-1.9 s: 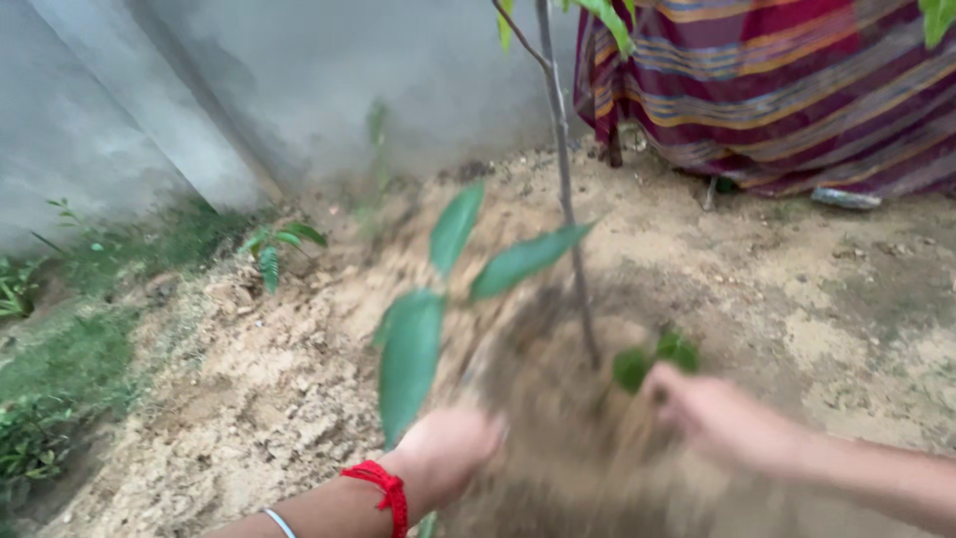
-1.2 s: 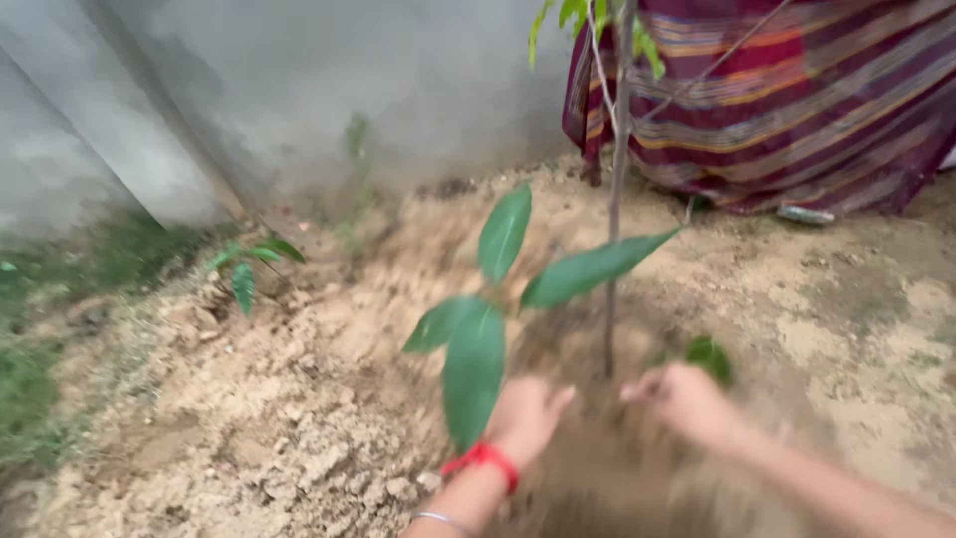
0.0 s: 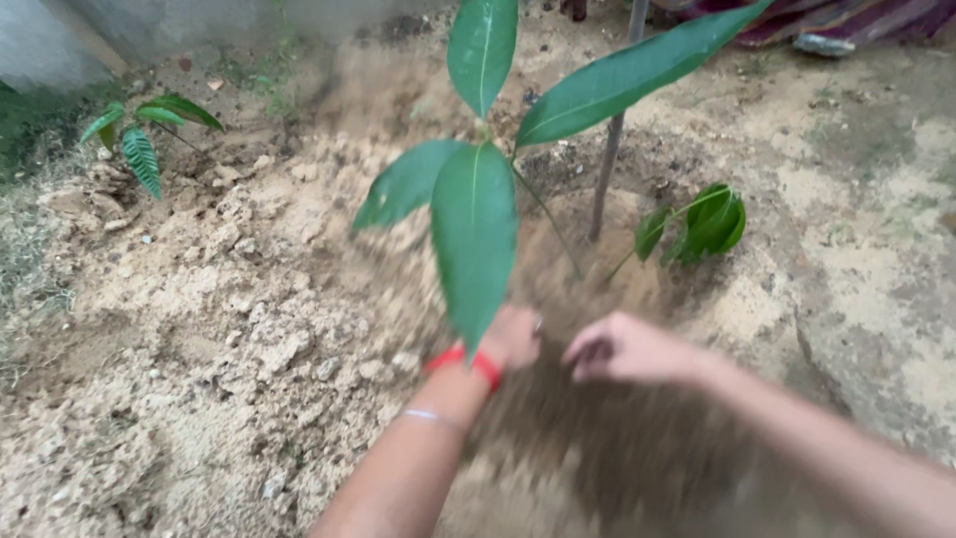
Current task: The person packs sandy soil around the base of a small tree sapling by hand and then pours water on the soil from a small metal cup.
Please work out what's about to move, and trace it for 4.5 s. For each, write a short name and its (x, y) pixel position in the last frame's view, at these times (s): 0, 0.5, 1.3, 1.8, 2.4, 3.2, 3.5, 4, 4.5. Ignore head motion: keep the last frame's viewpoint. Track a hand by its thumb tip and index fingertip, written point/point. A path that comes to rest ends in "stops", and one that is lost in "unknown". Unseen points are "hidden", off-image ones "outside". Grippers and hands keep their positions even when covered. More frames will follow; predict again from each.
left hand: (532, 343)/(528, 339) (528, 349)/(537, 345) (532, 353)/(532, 342) (532, 354)/(536, 341) (556, 377)/(565, 346) (568, 344)/(562, 347) (579, 341)/(575, 337) (654, 424)/(631, 332) (651, 385)/(621, 318)
right hand: (579, 371)/(570, 362) (562, 339)/(554, 335) (728, 360)/(760, 328) (584, 473)/(579, 439) (639, 513)/(634, 488) (596, 373)/(597, 339) (589, 370)/(592, 341) (663, 394)/(656, 336) (674, 341)/(660, 315)

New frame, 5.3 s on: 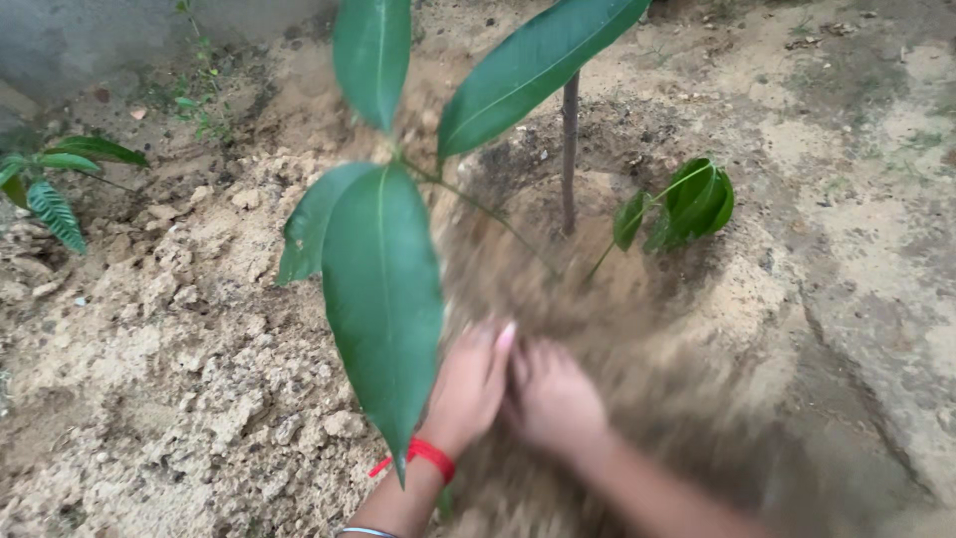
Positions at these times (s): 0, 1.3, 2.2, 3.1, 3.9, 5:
left hand: (502, 337)/(502, 323) (645, 468)/(666, 418) (663, 413)/(626, 330) (694, 401)/(658, 327) (624, 425)/(606, 329) (600, 441)/(561, 335)
right hand: (498, 395)/(516, 339) outside/(665, 505) (666, 351)/(658, 315) (676, 332)/(669, 316) (620, 378)/(625, 328) (684, 346)/(678, 331)

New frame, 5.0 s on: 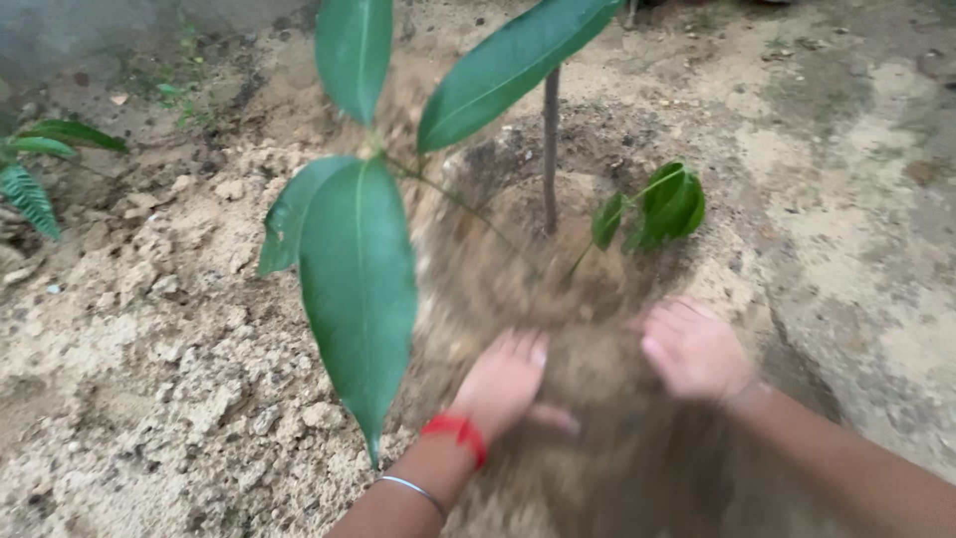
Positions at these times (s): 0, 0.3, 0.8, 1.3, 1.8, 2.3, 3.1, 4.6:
left hand: (572, 432)/(539, 332) (574, 435)/(548, 334) (590, 442)/(578, 342) (541, 404)/(528, 340) (500, 425)/(487, 391) outside outside outside
right hand: (651, 344)/(647, 330) (643, 355)/(630, 327) (669, 438)/(651, 419) (582, 327)/(572, 310) (602, 424)/(604, 394) outside/(394, 466) outside outside

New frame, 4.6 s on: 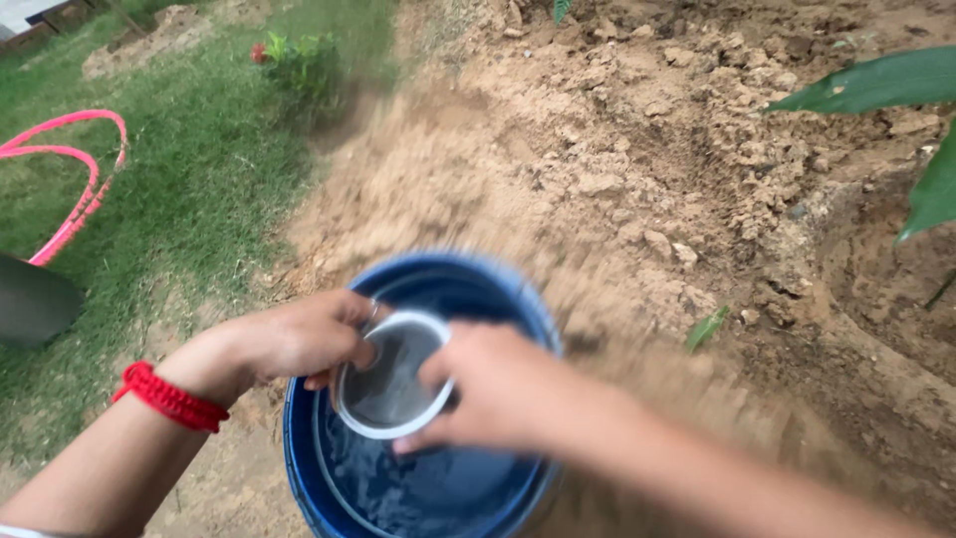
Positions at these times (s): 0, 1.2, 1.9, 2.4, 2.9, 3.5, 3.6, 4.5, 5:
small metal cup: (393, 375) outside outside outside outside outside outside outside outside
left hand: (377, 362)/(407, 345) outside outside outside outside outside outside outside outside
right hand: (409, 463)/(438, 416) outside outside outside outside outside outside outside outside

